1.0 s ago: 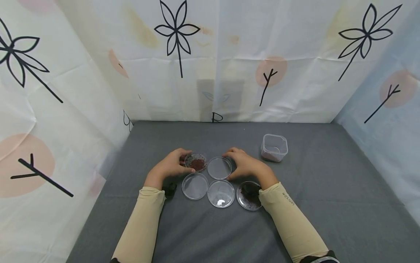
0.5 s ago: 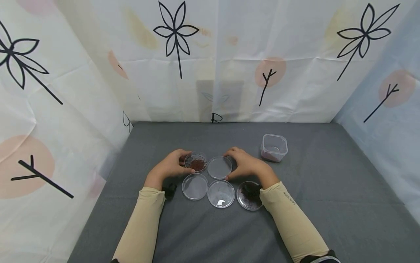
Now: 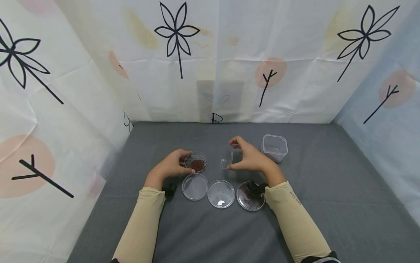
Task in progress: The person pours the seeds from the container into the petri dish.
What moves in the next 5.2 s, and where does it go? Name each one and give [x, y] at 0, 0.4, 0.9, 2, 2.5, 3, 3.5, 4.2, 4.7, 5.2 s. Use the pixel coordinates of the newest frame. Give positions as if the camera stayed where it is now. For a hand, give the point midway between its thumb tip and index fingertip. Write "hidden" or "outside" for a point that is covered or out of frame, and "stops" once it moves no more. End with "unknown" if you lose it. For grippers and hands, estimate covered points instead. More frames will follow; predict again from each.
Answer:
clear petri dish lid: [226, 157] [234, 154] [222, 159] [197, 161] stops
left hand: [192, 162] [192, 162] [191, 162] [191, 162] [192, 162] [192, 163] [192, 163] [193, 162] [191, 166] [189, 179]
right hand: [227, 155] [225, 152] [218, 162] [195, 165] [193, 166] [196, 165] [224, 157] [269, 146] [275, 148] [277, 146]

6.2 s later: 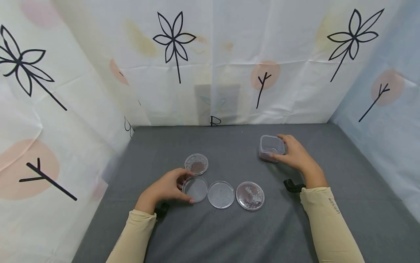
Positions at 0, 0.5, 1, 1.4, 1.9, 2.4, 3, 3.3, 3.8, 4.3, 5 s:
clear square plastic seed container: [272, 148] [270, 151] [263, 146] [244, 148] [220, 162] [207, 171] [204, 173] [203, 173] [202, 174] stops
right hand: [274, 145] [274, 149] [266, 146] [248, 148] [221, 162] [208, 172] [202, 174] [200, 175] stops

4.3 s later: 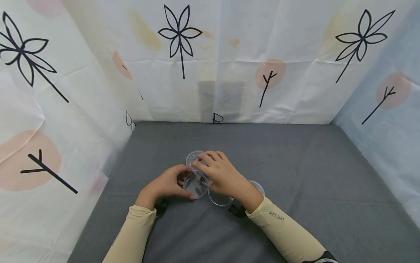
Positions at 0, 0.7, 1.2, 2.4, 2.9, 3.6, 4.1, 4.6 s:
clear square plastic seed container: [203, 172] [202, 173] [202, 173] [202, 173] [203, 172] [238, 144] [248, 149] [250, 150]
right hand: [202, 172] [201, 173] [200, 172] [200, 173] [200, 173] [241, 144] [252, 146] [253, 147]

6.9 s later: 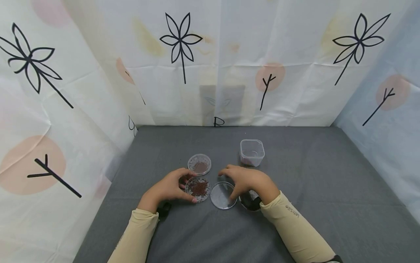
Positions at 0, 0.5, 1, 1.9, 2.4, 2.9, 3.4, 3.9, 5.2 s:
clear petri dish lid: [224, 195] [223, 195] [223, 195] [217, 178] [215, 180] [222, 177] [205, 185] [203, 190] [199, 188]
right hand: [223, 190] [223, 199] [227, 197] [217, 179] [215, 179] [216, 176] [207, 189] [202, 198] [199, 195]

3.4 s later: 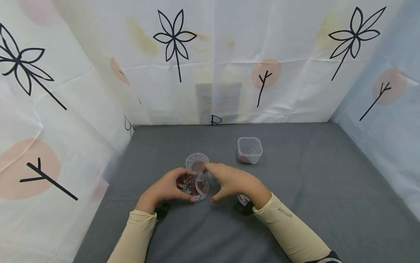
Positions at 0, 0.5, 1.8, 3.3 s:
right hand: [205, 188] [200, 197] [197, 194] [228, 171]

